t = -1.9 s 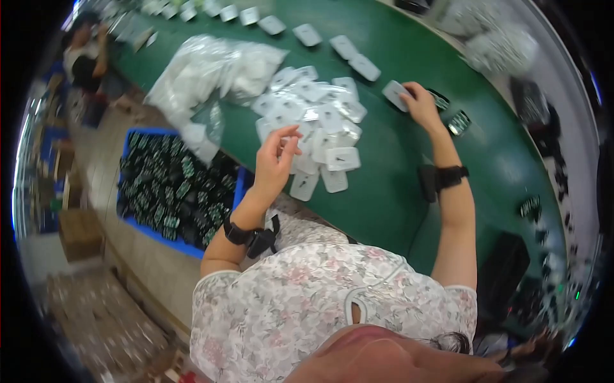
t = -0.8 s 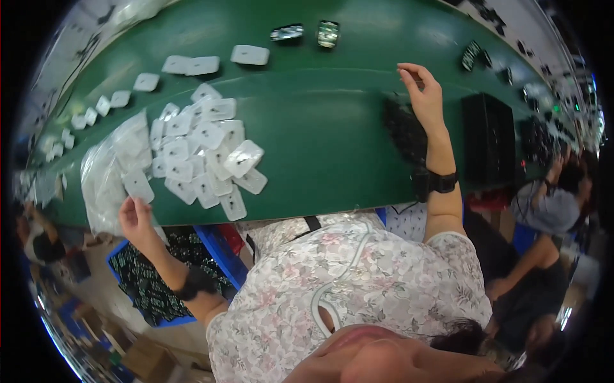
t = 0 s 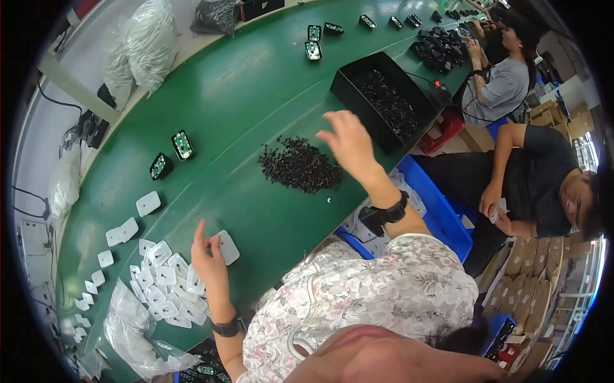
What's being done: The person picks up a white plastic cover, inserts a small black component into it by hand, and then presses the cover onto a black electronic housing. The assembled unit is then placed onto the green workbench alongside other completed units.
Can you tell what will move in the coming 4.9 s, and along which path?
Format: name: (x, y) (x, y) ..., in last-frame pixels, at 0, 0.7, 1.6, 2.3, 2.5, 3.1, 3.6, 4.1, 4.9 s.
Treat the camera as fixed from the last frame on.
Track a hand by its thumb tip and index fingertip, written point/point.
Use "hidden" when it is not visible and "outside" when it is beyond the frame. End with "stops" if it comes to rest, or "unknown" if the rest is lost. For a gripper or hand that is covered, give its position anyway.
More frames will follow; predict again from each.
white plastic cover: (225, 247) (263, 125) (235, 207) (207, 248) (210, 249) (318, 134) (323, 114) (320, 112) (317, 125)
left hand: (211, 235)/(204, 225) (250, 133)/(249, 129) (221, 208)/(222, 199) (198, 255)/(194, 245) (200, 251)/(195, 241) (310, 127)/(311, 124) (313, 125)/(315, 116) (314, 122)/(311, 122) (296, 114)/(301, 113)
right hand: (321, 133)/(328, 117) (297, 95)/(305, 72) (287, 112)/(294, 111) (209, 192)/(195, 183) (207, 237)/(188, 223) (327, 123)/(326, 116) (330, 121)/(338, 121) (331, 119)/(340, 111) (327, 94)/(329, 86)

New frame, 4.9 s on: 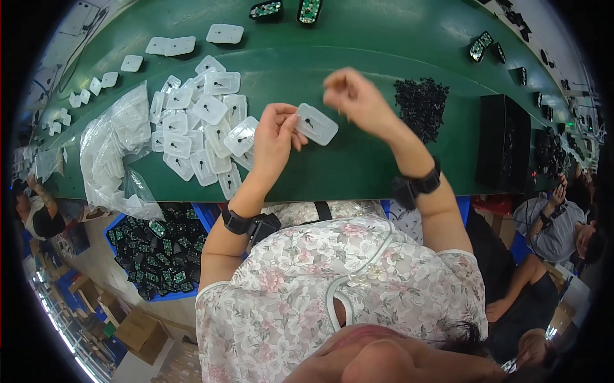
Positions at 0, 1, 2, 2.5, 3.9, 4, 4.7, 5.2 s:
white plastic cover: (316, 124) (287, 123) (308, 96) (320, 83) (350, 5) stops
black electronic housing: (266, 11) (313, 80) (320, 95) (322, 71) (344, 13) stops
small black component: (310, 123) (288, 121) hidden hidden hidden hidden hidden hidden
clear plastic bag of covers: (115, 155) (115, 155) (115, 155) (115, 155) (115, 155) (115, 155) (75, 190) (60, 208)
left hand: (295, 115)/(299, 113) (279, 139)/(278, 109) (293, 118)/(312, 92) (302, 89)/(300, 79) (136, 216)/(134, 213) (127, 209)/(122, 204) (127, 196)/(123, 189) (108, 174)/(107, 165)
right hand: (325, 94)/(327, 86) (317, 84)/(318, 65) (335, 106)/(324, 87) (323, 87)/(324, 60) outside outside (408, 43)/(403, 36) (407, 51)/(400, 44)

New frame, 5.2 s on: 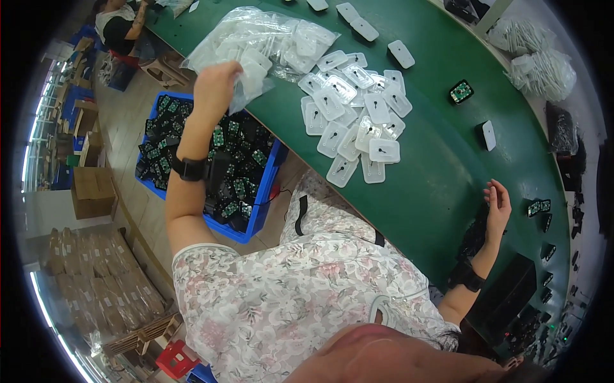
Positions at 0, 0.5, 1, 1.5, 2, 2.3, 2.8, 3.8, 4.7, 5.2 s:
white plastic cover: hidden hidden (252, 74) (276, 70) (435, 165) (422, 146) (442, 169) (452, 168) (438, 179) (407, 200)
black electronic housing: (460, 92) (460, 92) (460, 92) (460, 92) (460, 92) (460, 92) (460, 92) (460, 92) (460, 92) (429, 61)
small black component: hidden hidden hidden hidden hidden (452, 156) (449, 166) (448, 172) (437, 176) (413, 196)
left hand: (232, 77)/(237, 70) (250, 96)/(245, 79) (247, 87)/(249, 72) (289, 54)/(279, 56) (437, 166)/(436, 165) (433, 146)/(440, 136) (445, 166)/(445, 165) (446, 175)/(445, 171) (431, 170)/(444, 158) (412, 185)/(424, 186)
right hand: (494, 186)/(492, 179) (492, 202)/(491, 194) (499, 228)/(499, 222) (482, 219)/(487, 220) (494, 209)/(497, 214) (456, 159)/(456, 161) (452, 173)/(453, 170) (453, 177)/(455, 181) (443, 186)/(451, 183) (432, 65)/(429, 53)

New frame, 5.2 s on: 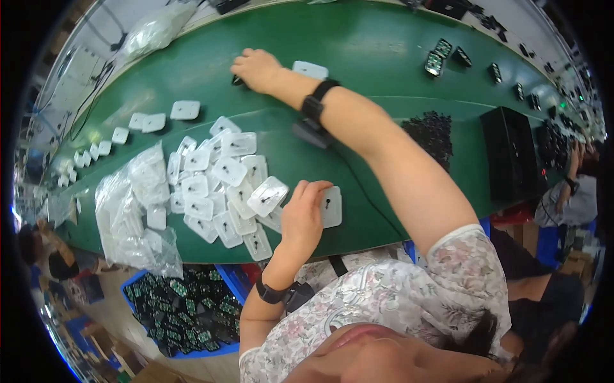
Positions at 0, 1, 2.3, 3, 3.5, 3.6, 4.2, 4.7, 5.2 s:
white plastic cover: (329, 207) (338, 211) hidden (336, 160) (355, 86) (341, 89) stops
black electronic housing: (239, 77) (352, 162) (342, 206) (347, 139) (351, 91) (337, 95) stops
white plastic cover: (257, 243) (257, 243) (257, 243) (257, 243) (257, 243) (257, 247) (276, 245) (278, 241) (280, 239)
small black component: (327, 202) (343, 190) hidden hidden hidden hidden hidden hidden hidden
small black component: hidden (252, 240) (252, 240) (252, 240) (255, 244) (255, 245) (276, 243) (281, 241) (286, 239)
left hand: (318, 195)/(328, 184) (331, 203)/(330, 179) (333, 197)/(329, 178) (342, 214)/(326, 193) (274, 241)/(245, 238) (271, 243)/(244, 240) (272, 247)/(259, 239) (273, 235)/(256, 224) (277, 230)/(258, 223)
right hand: (246, 76)/(234, 70) (366, 154)/(357, 134) (355, 180)/(339, 173) (351, 80)/(345, 73) (358, 53)/(357, 51) (360, 52)/(360, 49) (297, 237)/(289, 234) (285, 235)/(283, 229) (290, 230)/(292, 225)

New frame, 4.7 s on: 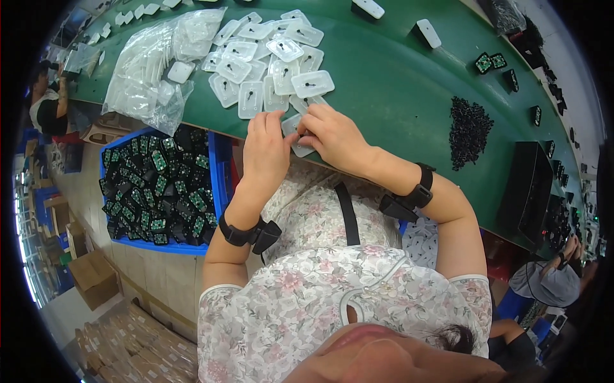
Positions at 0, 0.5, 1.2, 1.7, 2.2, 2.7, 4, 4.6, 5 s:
white plastic cover: (298, 135) (304, 133) (330, 129) (420, 103) (426, 93) (431, 93) (408, 110) (386, 114) (405, 114)
black electronic housing: (484, 63) (484, 63) (484, 63) (484, 63) (484, 63) (484, 63) (484, 63) (458, 49) (444, 81)
small black component: (304, 134) (309, 135) (374, 120) (411, 117) (420, 101) (419, 99) (395, 108) (380, 111) (399, 115)
left hand: (290, 136)/(281, 114) (297, 134)/(283, 114) (317, 133)/(323, 107) (394, 117)/(402, 112) (403, 108)/(407, 104) (405, 105)/(407, 95) (376, 96)/(383, 91) (378, 127)/(364, 92) (371, 120)/(389, 98)
right hand: (304, 140)/(306, 131) (315, 134)/(319, 129) (376, 125)/(374, 111) (412, 112)/(412, 105) (419, 111)/(423, 102) (419, 112)/(422, 111) (406, 111)/(408, 99) (438, 54)/(446, 40) (423, 90)/(427, 73)

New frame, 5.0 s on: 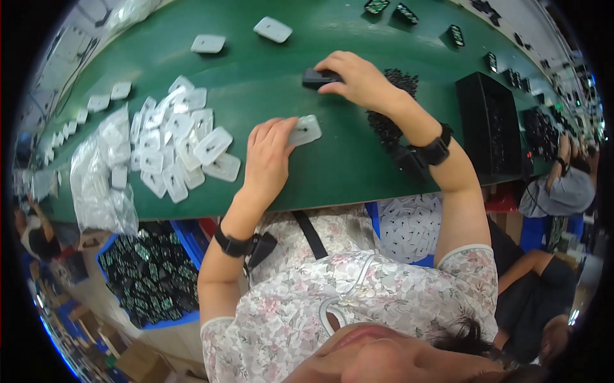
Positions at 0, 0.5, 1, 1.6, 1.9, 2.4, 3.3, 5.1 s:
white plastic cover: (302, 131) (294, 144) (285, 110) (270, 49) (304, 42) (288, 37) stops
black electronic housing: (320, 79) (287, 134) (290, 133) (291, 44) (310, 46) (286, 44) stops
white plastic cover: hidden hidden hidden hidden (111, 192) (126, 170) (263, 145) (296, 113)
left hand: (286, 144)/(290, 117) (269, 150)/(283, 123) (287, 157)/(290, 127) (277, 129)/(250, 103) (173, 175)/(160, 166) (120, 180)/(117, 163) (269, 136)/(268, 126) (295, 128)/(297, 127)
right hand: (324, 87)/(320, 68) (317, 132)/(300, 121) (324, 126)/(303, 119) (310, 51)/(307, 26) (335, 27)/(326, 16) (360, 15)/(360, 9) (376, 79)/(381, 77) (308, 125)/(314, 125)

